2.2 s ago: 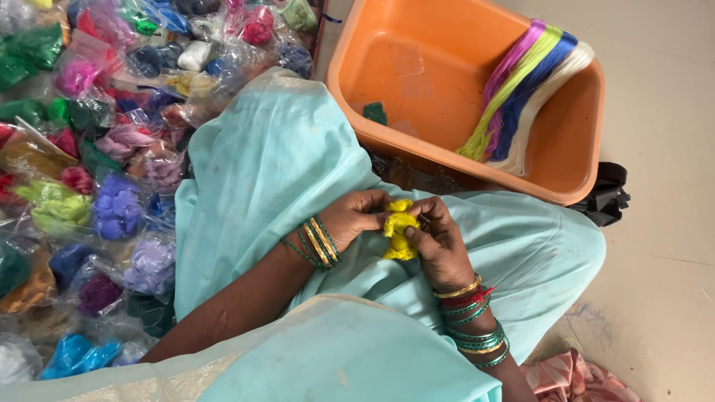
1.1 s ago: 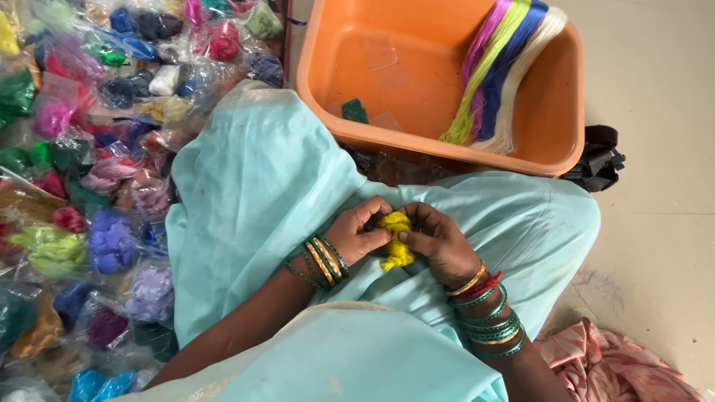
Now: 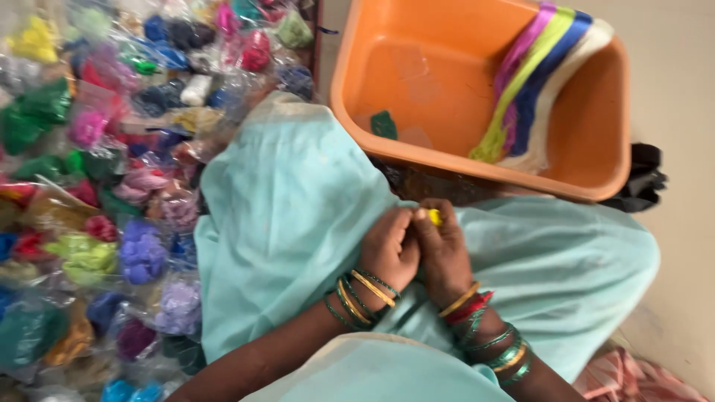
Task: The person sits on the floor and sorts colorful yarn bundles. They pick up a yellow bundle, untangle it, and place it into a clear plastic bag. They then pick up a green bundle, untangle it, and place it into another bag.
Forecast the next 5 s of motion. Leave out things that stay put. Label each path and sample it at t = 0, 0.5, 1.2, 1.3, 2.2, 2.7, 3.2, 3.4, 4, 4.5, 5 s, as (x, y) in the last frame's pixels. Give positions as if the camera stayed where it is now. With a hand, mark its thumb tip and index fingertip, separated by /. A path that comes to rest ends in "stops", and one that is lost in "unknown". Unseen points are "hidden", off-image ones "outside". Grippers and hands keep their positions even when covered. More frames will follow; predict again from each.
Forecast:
yellow yarn bundle: (433, 217) (383, 279) (389, 269) (389, 267) (401, 271) (464, 239) (506, 232) (515, 247) (520, 269) (503, 287) (481, 263)
small clear plastic bag: hidden (234, 92) (234, 105) (226, 114) (204, 80) (431, 194) (471, 270) (481, 295) (466, 291) (460, 280) (450, 277)
left hand: (415, 229)/(411, 220) (237, 116)/(219, 99) (219, 113)/(203, 98) (210, 118)/(196, 103) (165, 64)/(168, 67) (405, 168)/(410, 164) (463, 274)/(451, 263) (472, 298)/(458, 282) (449, 258)/(450, 267) (437, 272)/(453, 263) (444, 283)/(457, 267)
right hand: (418, 218)/(412, 212) (373, 303)/(379, 298) (380, 290)/(383, 287) (381, 288)/(383, 286) (392, 272)/(386, 279) (460, 222)/(454, 227) (486, 268)/(491, 257) (498, 282)/(506, 274) (498, 286)/(484, 258) (500, 312)/(482, 295) (474, 287)/(500, 253)

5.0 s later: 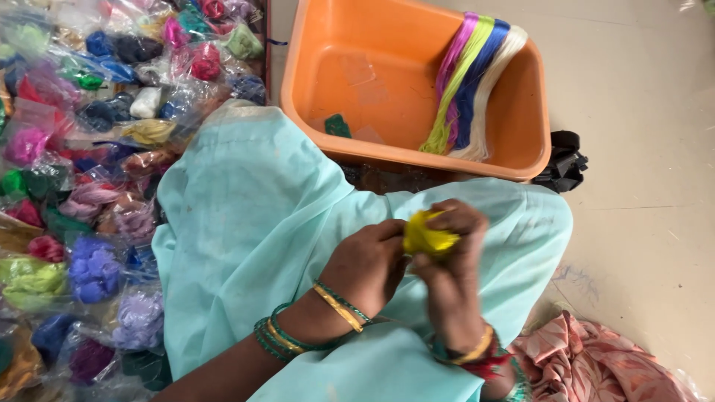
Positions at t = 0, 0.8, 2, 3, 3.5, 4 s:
yellow yarn bundle: (427, 234) (391, 260) (401, 257) (396, 265) hidden hidden
small clear plastic bag: (404, 255) (357, 240) (373, 246) (374, 248) (376, 246) (382, 261)
left hand: (399, 261)/(410, 245) (369, 265)/(395, 235) (380, 267)/(405, 238) (374, 268)/(404, 241) (388, 279)/(423, 254) (375, 262)/(390, 209)
right hand: (423, 258)/(441, 223) (400, 274)/(392, 258) (407, 267)/(408, 229) (390, 266)/(404, 246) (398, 261)/(416, 237) (391, 291)/(381, 272)

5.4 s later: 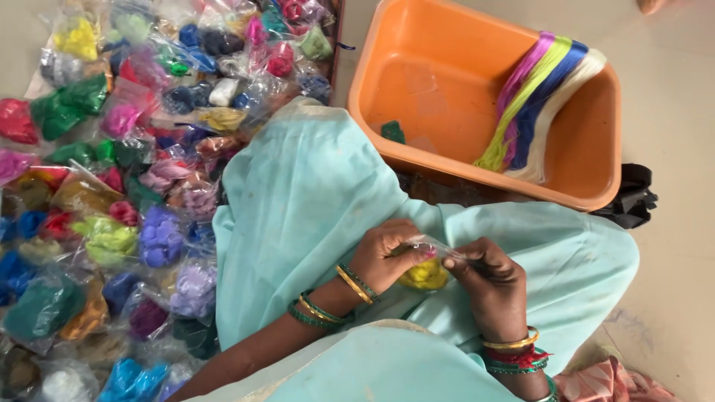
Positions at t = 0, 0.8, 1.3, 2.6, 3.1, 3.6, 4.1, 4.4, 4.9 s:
yellow yarn bundle: (423, 275) (406, 276) hidden (184, 110) stops
small clear plastic bag: (425, 264) (409, 268) hidden (184, 111) stops
long lime green yarn skein: (515, 100) (515, 100) (515, 100) (513, 116) (522, 117) (538, 112) (541, 80) (499, 144) (494, 146)
left hand: (430, 256)/(427, 249) (408, 244)/(418, 239) (189, 109)/(174, 97) (376, 126)/(366, 101) (375, 124)/(367, 100) (375, 124)/(367, 102) (378, 125)/(365, 92) stops
right hand: (451, 260)/(460, 261) (452, 260)/(441, 246) (518, 173)/(510, 165) (499, 118)/(506, 103) (516, 108)/(536, 105) (536, 104)/(537, 105) (521, 86)/(523, 77) (520, 148)/(510, 141) (483, 132)/(479, 116)

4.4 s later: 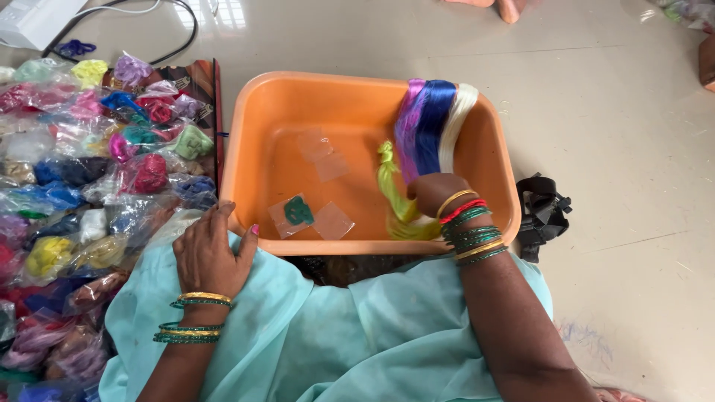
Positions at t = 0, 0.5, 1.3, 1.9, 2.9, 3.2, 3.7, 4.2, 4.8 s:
long lime green yarn skein: (399, 201) (398, 199) (346, 198) (320, 356) outside outside (376, 400) outside outside
left hand: (252, 232)/(228, 203) (253, 228)/(232, 201) (277, 239)/(247, 209) outside outside outside outside outside outside/(101, 393)
right hand: (421, 198)/(412, 191) (385, 187)/(378, 170) (349, 202)/(349, 186) (509, 346)/(485, 311) (516, 400)/(500, 366) outside/(441, 383) (595, 377)/(580, 335) outside (605, 370)/(603, 334)

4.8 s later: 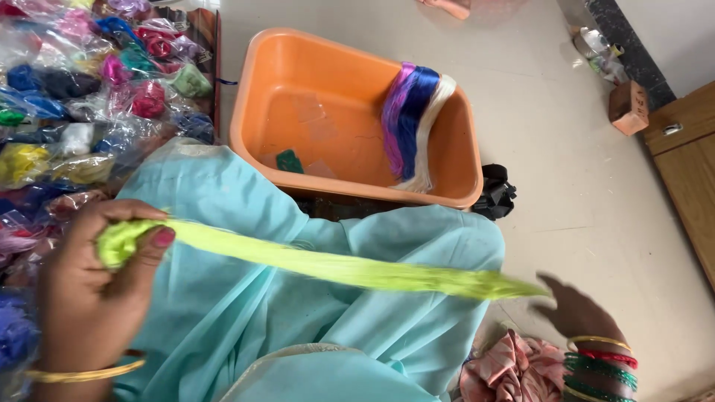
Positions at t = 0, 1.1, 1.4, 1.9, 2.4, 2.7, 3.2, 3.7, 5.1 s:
long lime green yarn skein: (324, 266) (384, 280) (416, 280) (347, 267) (410, 278) (356, 262) (423, 279) (373, 274) (410, 269)
left hand: (177, 241)/(167, 221) (290, 285)/(288, 259) (307, 320)/(333, 284) (221, 249)/(213, 228) (298, 319)/(323, 288) (190, 253)/(181, 233) (323, 314)/(348, 283) (224, 260)/(218, 243) (337, 328)/(356, 295)
right hand: (540, 295)/(541, 270) (494, 283)/(494, 234) (372, 301)/(342, 258) (529, 310)/(531, 289) (365, 309)/(331, 267) (534, 278)/(512, 252) (359, 332)/(360, 252) (547, 288)/(544, 258) (339, 347)/(330, 276)

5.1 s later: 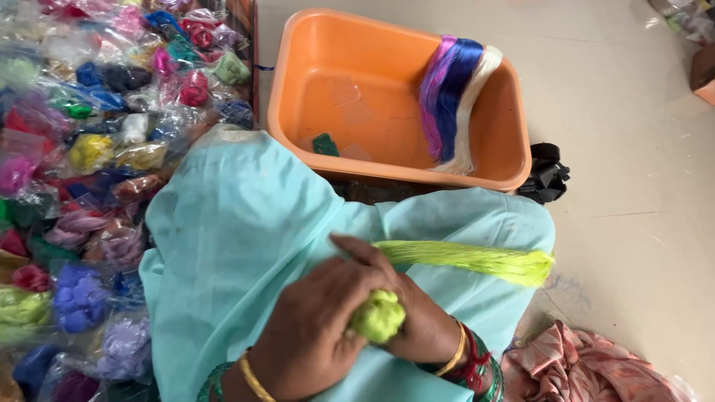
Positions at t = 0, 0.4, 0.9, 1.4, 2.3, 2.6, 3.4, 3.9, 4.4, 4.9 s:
long lime green yarn skein: (441, 255) (371, 246) (444, 264) (401, 252) (396, 239) (380, 251) (393, 255) (438, 266) (369, 241) (438, 244)
left hand: (364, 313)/(382, 281) (222, 230)/(212, 218) (368, 299)/(361, 270) (263, 239)/(253, 223) (250, 236)/(241, 217) (262, 249)/(252, 223) (241, 248)/(228, 228) (333, 320)/(352, 289) (210, 235)/(191, 214) (327, 290)/(327, 257)
right hand: (369, 330)/(358, 260) (582, 280)/(566, 259) (377, 305)/(370, 233) (597, 276)/(577, 255) (575, 254)/(562, 220) (575, 274)/(573, 241) (579, 282)/(574, 254) (367, 324)/(350, 266) (588, 252)/(564, 242) (339, 290)/(331, 217)

